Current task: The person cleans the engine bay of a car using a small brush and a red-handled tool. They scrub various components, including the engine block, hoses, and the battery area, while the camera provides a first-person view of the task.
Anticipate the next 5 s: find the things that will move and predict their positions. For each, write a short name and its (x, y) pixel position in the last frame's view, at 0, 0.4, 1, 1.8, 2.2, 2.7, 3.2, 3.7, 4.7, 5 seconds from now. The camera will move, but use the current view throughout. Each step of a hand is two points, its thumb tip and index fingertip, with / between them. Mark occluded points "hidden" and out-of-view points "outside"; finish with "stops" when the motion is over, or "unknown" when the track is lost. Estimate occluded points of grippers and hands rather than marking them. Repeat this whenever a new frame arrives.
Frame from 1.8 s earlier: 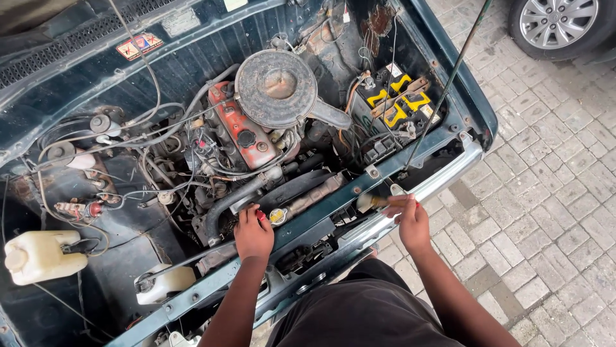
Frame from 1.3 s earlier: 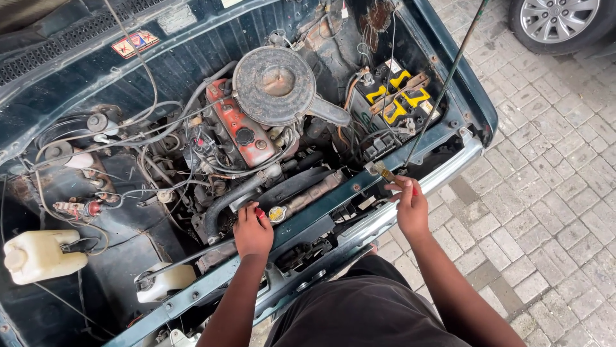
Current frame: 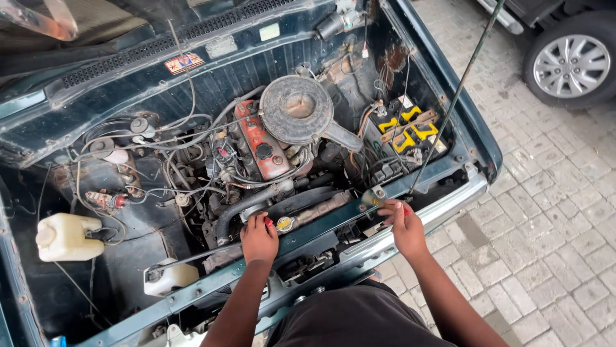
small wooden paintbrush with red tip: (386, 203) (392, 200) (344, 238) (409, 205) (479, 140) (425, 145) (425, 149) (424, 144) (416, 137) (416, 137)
left hand: (269, 225)/(265, 215) (270, 225)/(264, 216) (269, 225)/(269, 217) (260, 230)/(256, 227) stops
right hand: (400, 202)/(385, 203) (403, 200)/(389, 201) (356, 239)/(346, 235) (425, 198)/(410, 201) (503, 140)/(482, 141) (438, 139)/(429, 142) (441, 143)/(424, 146) (439, 139)/(425, 140) (429, 133)/(417, 136) (428, 132)/(415, 134)

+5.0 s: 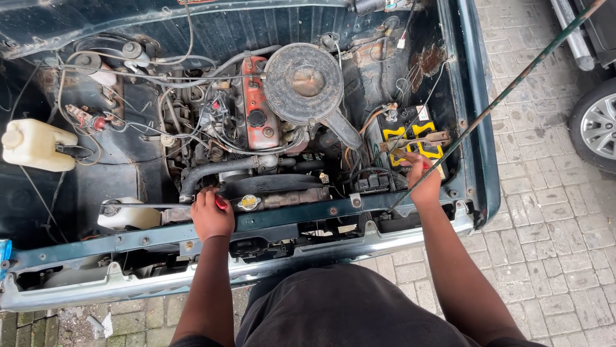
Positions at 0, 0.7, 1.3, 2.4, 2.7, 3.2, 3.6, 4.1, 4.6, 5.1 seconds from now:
small wooden paintbrush with red tip: (407, 156) (419, 164) (452, 168) (453, 141) (449, 140) (455, 138) (444, 151) (451, 163) (418, 174) (417, 165)
right hand: (422, 156)/(408, 153) (433, 166)/(419, 161) (468, 166)/(455, 159) (470, 139)/(460, 144) (465, 137)/(456, 139) (460, 136)/(468, 141) (450, 154)/(449, 153) (458, 161)/(451, 159) (426, 170)/(416, 169) (420, 163)/(417, 164)

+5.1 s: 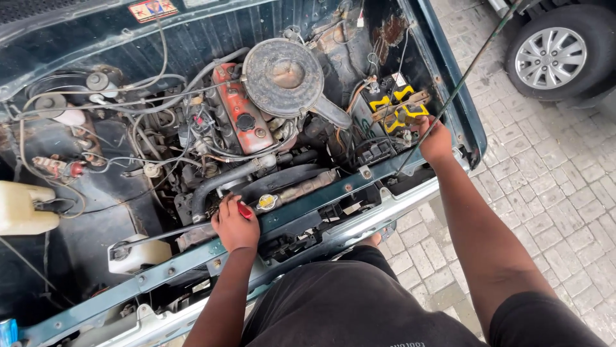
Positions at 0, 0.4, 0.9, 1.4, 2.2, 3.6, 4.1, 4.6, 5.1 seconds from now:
small wooden paintbrush with red tip: (418, 121) (418, 123) (396, 123) (417, 113) (430, 138) (439, 146) (444, 99) (439, 85) (434, 88)
right hand: (421, 118)/(416, 122) (422, 115)/(413, 124) (396, 126)/(394, 124) (416, 112)/(413, 116) (448, 137)/(436, 138) (455, 146)/(443, 145) (448, 105)/(447, 99) (444, 89)/(441, 88) (433, 88)/(434, 87)

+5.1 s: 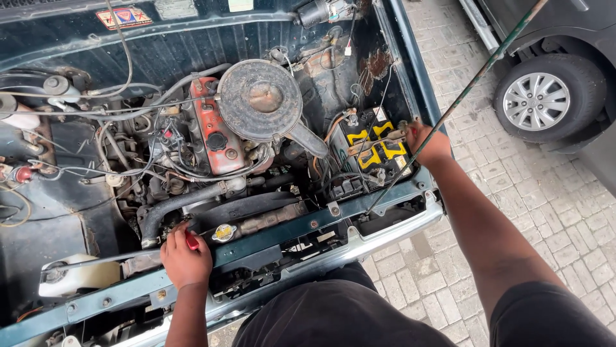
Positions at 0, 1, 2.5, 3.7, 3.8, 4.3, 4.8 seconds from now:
small wooden paintbrush with red tip: (409, 129) (405, 112) (421, 146) (464, 172) (483, 186) (338, 277) (317, 280)
red-handled tool: (192, 240) (192, 240) (192, 239) (185, 244) (175, 244) (253, 264) (222, 293)
left hand: (194, 237)/(188, 226) (194, 234)/(189, 227) (194, 235)/(189, 227) (185, 236)/(189, 228) (183, 239)/(193, 232) (294, 283)/(267, 274) (275, 284)/(277, 276)
right hand: (407, 130)/(410, 128) (407, 111)/(412, 111) (422, 139)/(424, 150) (490, 185)/(470, 172) (515, 213)/(487, 198) (378, 294)/(354, 269) (356, 289)/(329, 274)

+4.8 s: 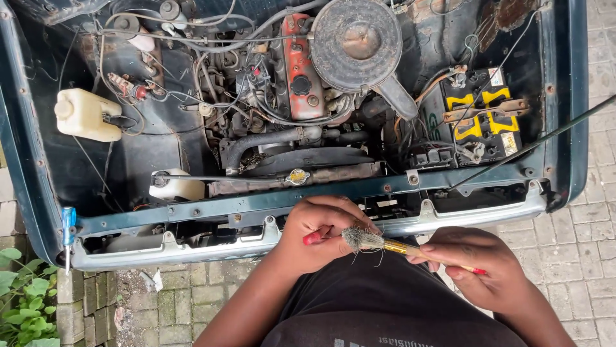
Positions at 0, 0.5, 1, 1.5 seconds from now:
small wooden paintbrush with red tip: (407, 250) (408, 233) (416, 241) (416, 243)
red-handled tool: (314, 237) (324, 211) (321, 232) (324, 239)
left hand: (368, 243)/(368, 235) (370, 242)/(374, 200) (374, 245)/(378, 223) (378, 248)/(378, 228)
right hand: (451, 270)/(423, 247) (434, 256)/(421, 238) (442, 254)/(432, 230) (444, 254)/(428, 234)

